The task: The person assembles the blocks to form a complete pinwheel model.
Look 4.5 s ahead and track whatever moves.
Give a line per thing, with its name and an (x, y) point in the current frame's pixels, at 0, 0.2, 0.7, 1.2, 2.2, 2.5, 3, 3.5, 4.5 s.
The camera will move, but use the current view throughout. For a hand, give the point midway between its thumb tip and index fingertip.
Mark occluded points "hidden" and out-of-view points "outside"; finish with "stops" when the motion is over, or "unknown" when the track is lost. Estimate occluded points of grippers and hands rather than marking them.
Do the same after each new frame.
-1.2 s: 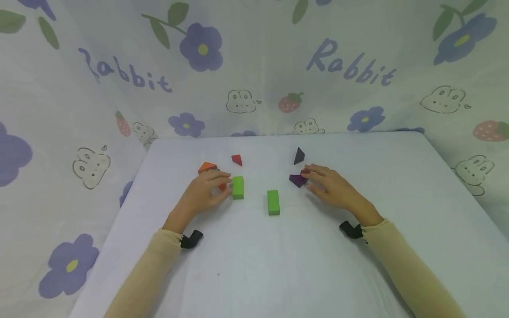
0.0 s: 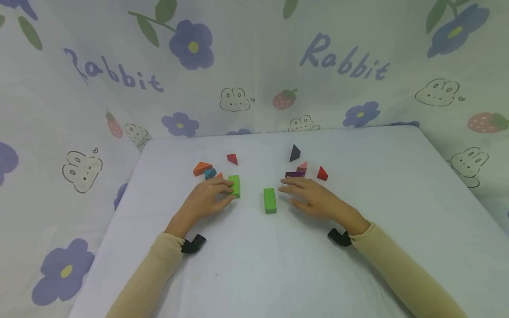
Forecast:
green rectangular block: (235, 185) (235, 185) (235, 185) (235, 185) (235, 186) (236, 185) (239, 183) (239, 183) (254, 184)
left hand: (228, 196) (228, 195) (228, 195) (227, 194) (228, 195) (228, 194) (231, 193) (231, 193) (242, 195)
right hand: (281, 197) (279, 201) (276, 205) (275, 207) (274, 212) stops

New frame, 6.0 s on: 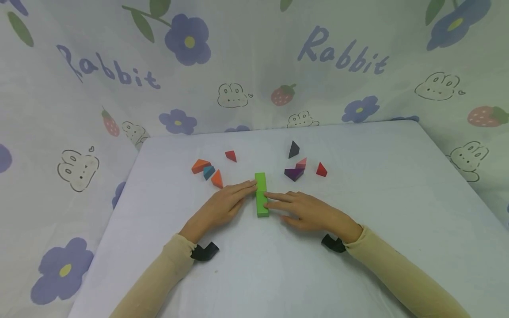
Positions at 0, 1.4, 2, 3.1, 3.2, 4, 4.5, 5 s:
small pink triangular block: (301, 163) (301, 163) (301, 163) (295, 167) (295, 167) (273, 167) (270, 169) (259, 169)
left hand: (246, 196) (256, 208) stops
right hand: (268, 214) (298, 183) (307, 177) (297, 174) (297, 174) (268, 172) (267, 172) (258, 175)

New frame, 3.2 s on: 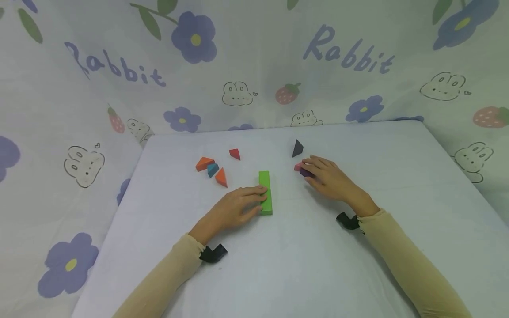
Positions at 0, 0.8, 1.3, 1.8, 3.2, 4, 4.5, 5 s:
small pink triangular block: (299, 166) (277, 166) (274, 167) (263, 167) stops
right hand: (301, 173) (272, 170) (271, 171) (262, 173) (259, 177) (280, 161) (294, 156) (288, 160)

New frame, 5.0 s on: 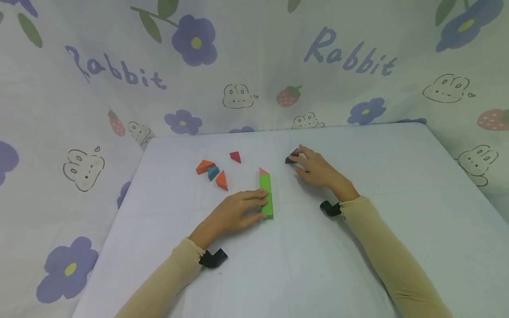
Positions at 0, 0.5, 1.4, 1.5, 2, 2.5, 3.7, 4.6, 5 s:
black trapezoid block: (292, 158) (287, 163) (272, 167) stops
right hand: (289, 163) (284, 166) (273, 173) (271, 174) (268, 176) (268, 177) (263, 177) (315, 165) (326, 174)

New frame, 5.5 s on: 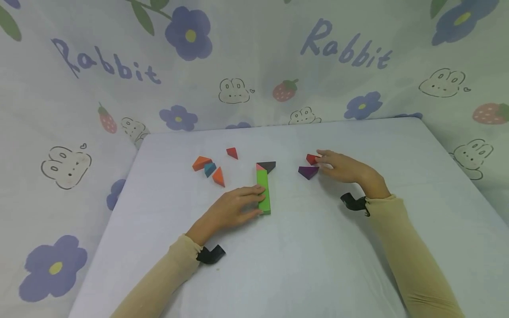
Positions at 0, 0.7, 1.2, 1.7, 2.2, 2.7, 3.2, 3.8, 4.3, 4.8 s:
red trapezoid block: (313, 159) (307, 159) (299, 158) (283, 156) (283, 156) (272, 157) (265, 158) (261, 160) stops
right hand: (315, 162) (310, 162) (301, 162) (287, 159) (288, 159) (275, 158) (267, 161) (262, 165) (263, 165) (257, 174)

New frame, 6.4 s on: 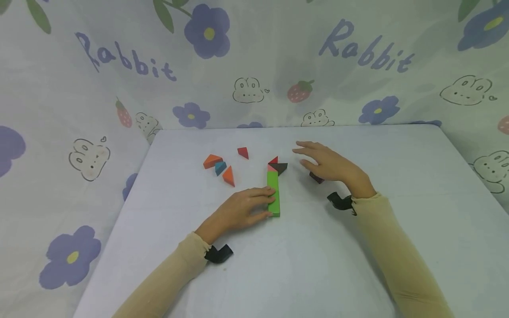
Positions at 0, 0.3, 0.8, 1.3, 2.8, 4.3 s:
purple quadrilateral block: (317, 178) (318, 176) (315, 170) (314, 168) (281, 147) (272, 153)
right hand: (294, 158) (317, 175) (319, 181) (316, 177) (282, 152) (271, 161)

